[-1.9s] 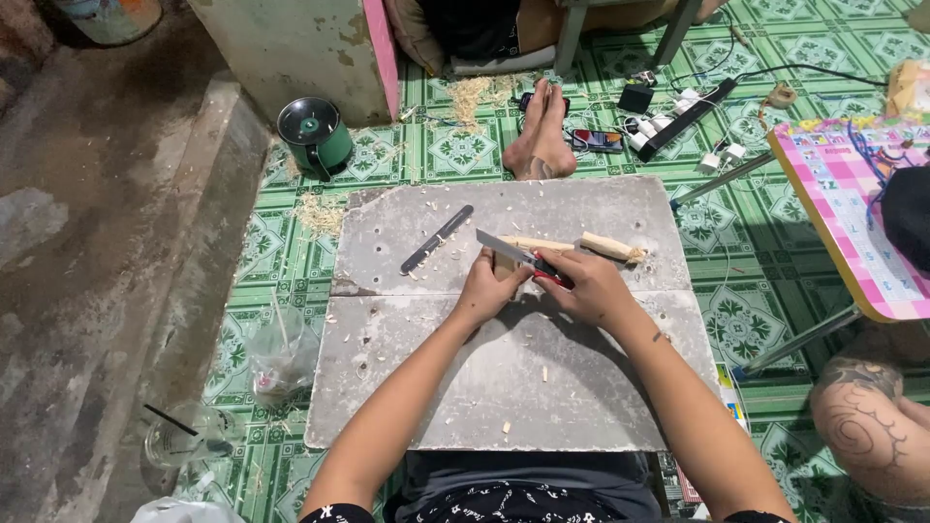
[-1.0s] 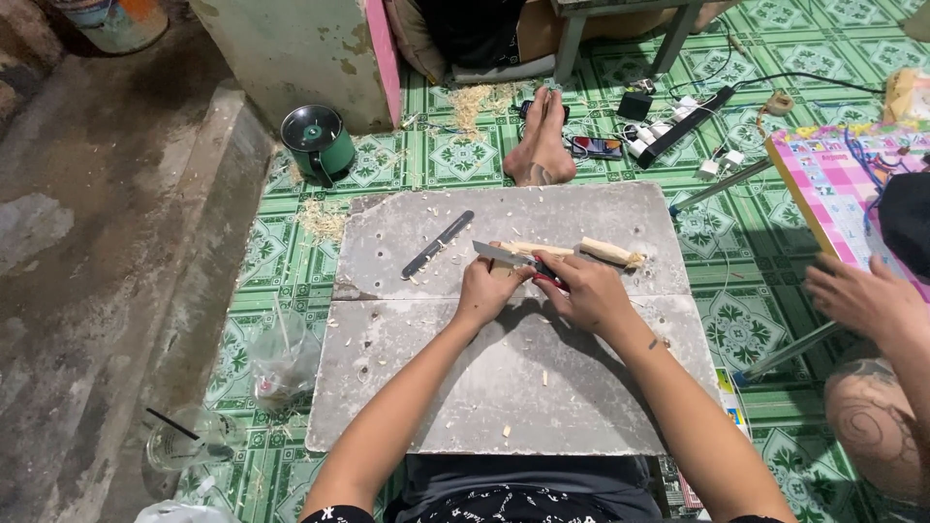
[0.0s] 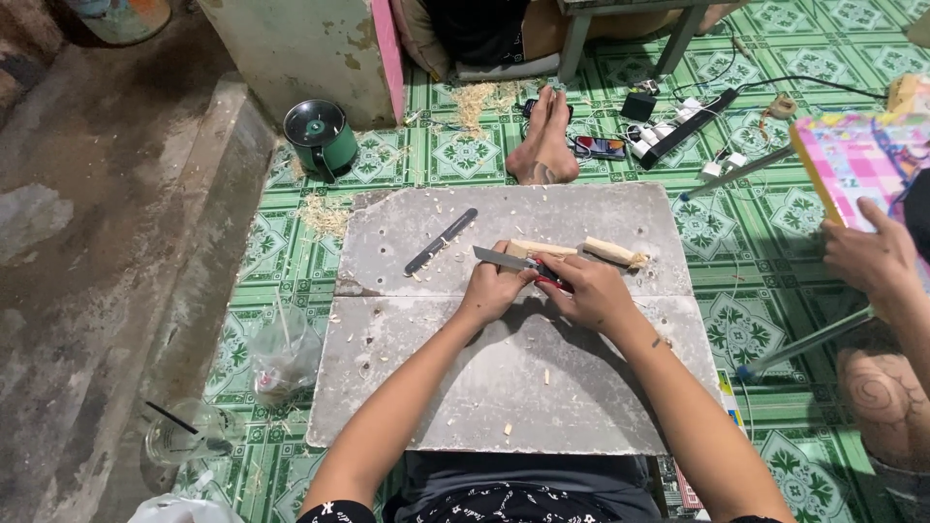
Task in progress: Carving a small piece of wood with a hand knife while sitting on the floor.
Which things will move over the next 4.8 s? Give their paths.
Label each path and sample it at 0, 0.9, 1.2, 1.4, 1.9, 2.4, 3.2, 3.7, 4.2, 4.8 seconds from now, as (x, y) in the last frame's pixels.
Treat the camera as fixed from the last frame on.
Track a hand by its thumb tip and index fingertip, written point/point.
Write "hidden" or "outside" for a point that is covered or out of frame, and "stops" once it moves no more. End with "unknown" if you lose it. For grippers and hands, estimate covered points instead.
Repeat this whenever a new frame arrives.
utility knife with red and black handle: (525, 266) (545, 241) (547, 242) (546, 241) (544, 247) (532, 260) (533, 254) (526, 266) (531, 256) (525, 267)
left hand: (540, 272)/(520, 258) (528, 258)/(517, 247) (524, 260)/(515, 246) (529, 275)/(527, 253) (513, 266)/(509, 241) (518, 270)/(512, 252) (536, 263)/(515, 276) (541, 268)/(529, 263) (536, 268)/(514, 266) (534, 270)/(524, 253)
right hand: (537, 285)/(537, 256) (549, 265)/(552, 235) (550, 265)/(553, 237) (552, 265)/(554, 238) (548, 269)/(550, 240) (542, 282)/(541, 249) (541, 278)/(539, 245) (539, 285)/(532, 254) (540, 277)/(540, 248) (537, 286)/(531, 256)

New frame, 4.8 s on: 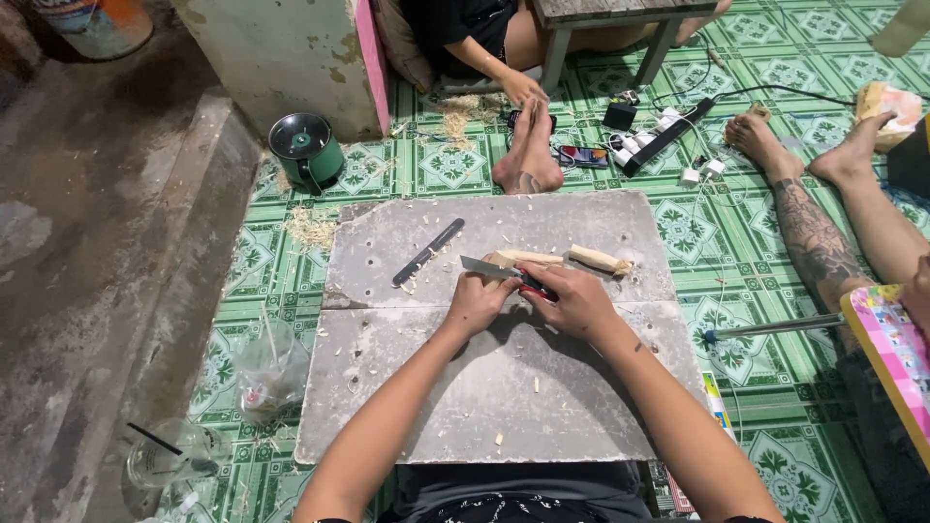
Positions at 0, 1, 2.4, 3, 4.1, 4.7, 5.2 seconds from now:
left hand: (521, 277)/(510, 261) (524, 277)/(518, 265) (525, 275)/(514, 266) (520, 268)/(502, 272) (527, 264)/(506, 282) (524, 266)/(509, 278) (519, 275)/(500, 275)

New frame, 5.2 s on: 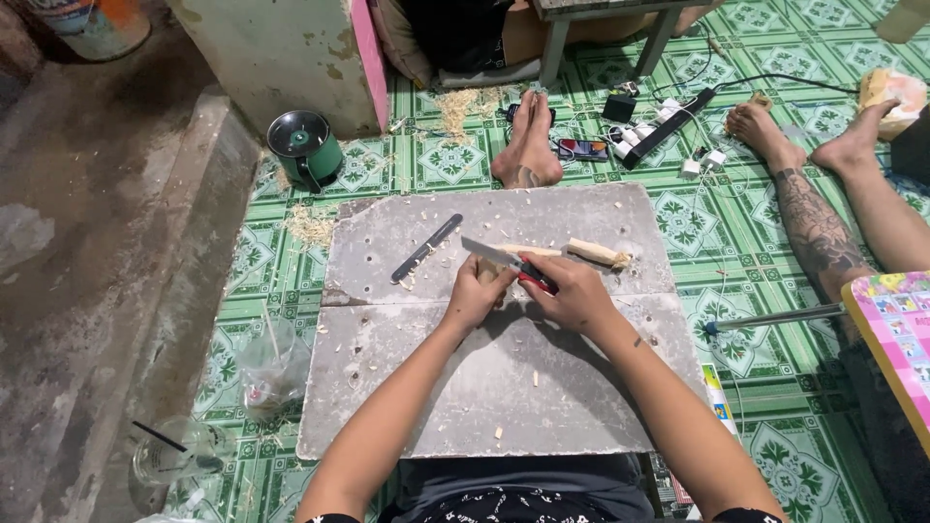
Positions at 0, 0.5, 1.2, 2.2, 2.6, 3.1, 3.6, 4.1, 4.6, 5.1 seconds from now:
left hand: (517, 270)/(498, 270) (527, 265)/(508, 275) (526, 267)/(508, 279) (518, 270)/(501, 248) (523, 276)/(509, 253) (522, 279)/(510, 273) (523, 259)/(504, 270) (530, 279)/(499, 256) (522, 265)/(507, 266) (521, 277)/(512, 268)

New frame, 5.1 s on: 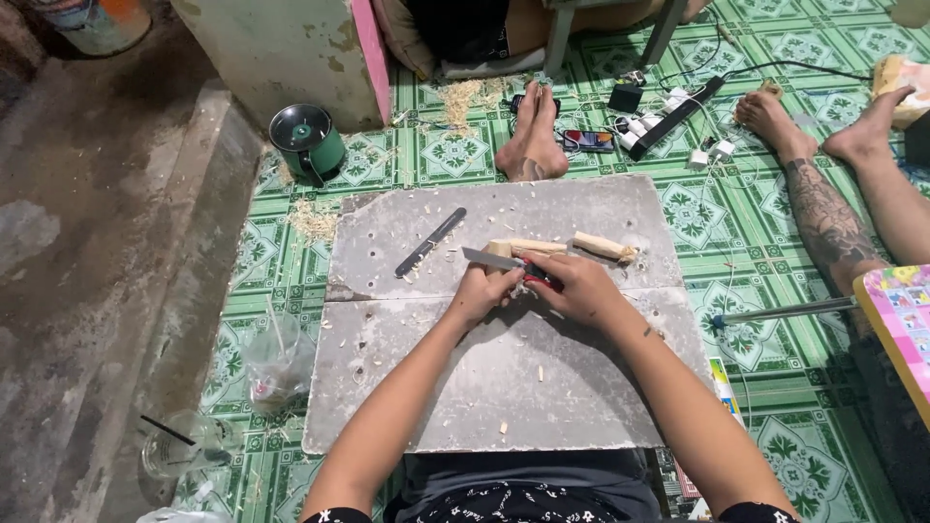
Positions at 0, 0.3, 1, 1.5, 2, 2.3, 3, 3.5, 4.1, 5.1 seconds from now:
utility knife with red and black handle: (514, 264) (516, 265) (523, 245) (516, 265) (517, 260) (525, 249) (514, 264) (516, 257) (515, 260) (524, 248)
left hand: (524, 271)/(515, 262) (529, 272)/(515, 258) (516, 252)/(502, 261) (529, 273)/(516, 259) (530, 267)/(507, 274) (524, 259)/(507, 257) (527, 258)/(508, 276) (519, 262)/(503, 269) (522, 267)/(511, 280) (521, 250)/(509, 264)

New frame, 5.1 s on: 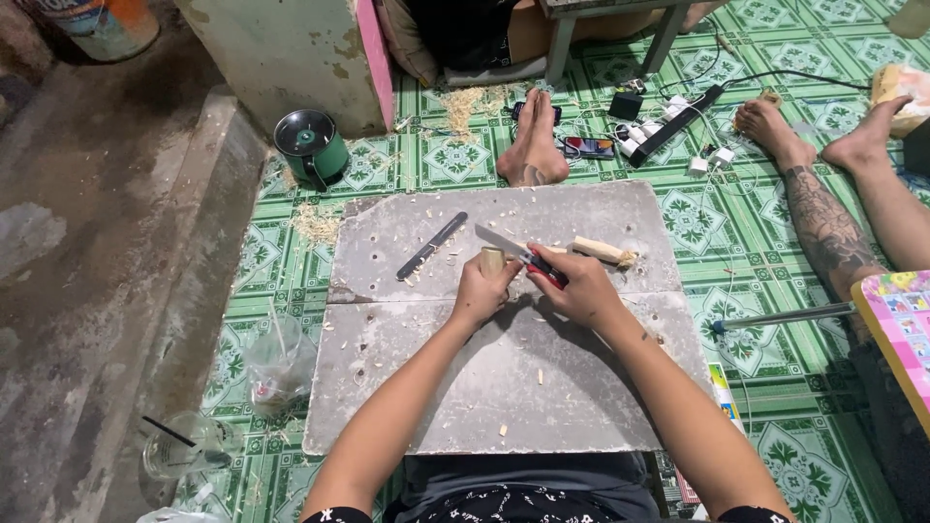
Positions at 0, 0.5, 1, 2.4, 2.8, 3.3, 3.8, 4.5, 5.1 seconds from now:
utility knife with red and black handle: (523, 253) (515, 267) (524, 248) (518, 259) (531, 243) (514, 271) (518, 264) stops
left hand: (520, 255)/(508, 268) (523, 272)/(512, 268) (513, 251)/(498, 267) (527, 267)/(504, 270) (522, 264)/(507, 255) (509, 281)/(510, 258) (531, 269)/(510, 261) (526, 269)/(502, 265) (522, 272)/(511, 272)

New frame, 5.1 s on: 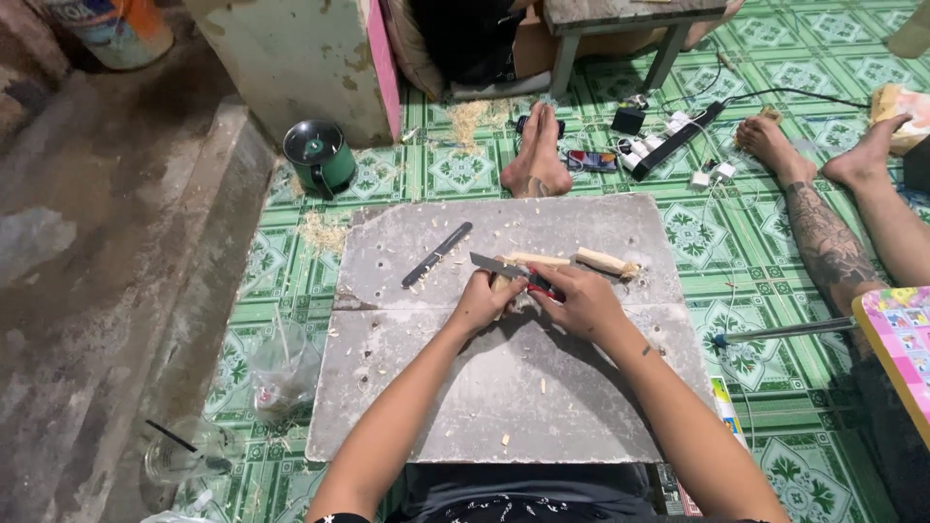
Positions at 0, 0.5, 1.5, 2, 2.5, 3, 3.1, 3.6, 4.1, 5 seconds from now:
utility knife with red and black handle: (520, 273) (519, 273) (512, 267) (519, 271) (526, 276) (520, 273) (520, 272) (517, 268) (513, 265) (549, 243)
left hand: (525, 282)/(514, 281) (530, 271)/(514, 276) (519, 265)/(513, 272) (529, 273)/(522, 277) (532, 279)/(521, 281) (526, 277)/(519, 279) (530, 278)/(520, 281) (527, 273)/(514, 283) (526, 268)/(517, 278) (529, 274)/(529, 269)
right hand: (534, 294)/(528, 264) (532, 292)/(529, 264) (525, 293)/(525, 264) (535, 292)/(532, 264) (537, 292)/(530, 262) (533, 286)/(522, 261) (533, 289)/(524, 263) (533, 289)/(529, 258) (531, 289)/(528, 260) (548, 268)/(553, 241)

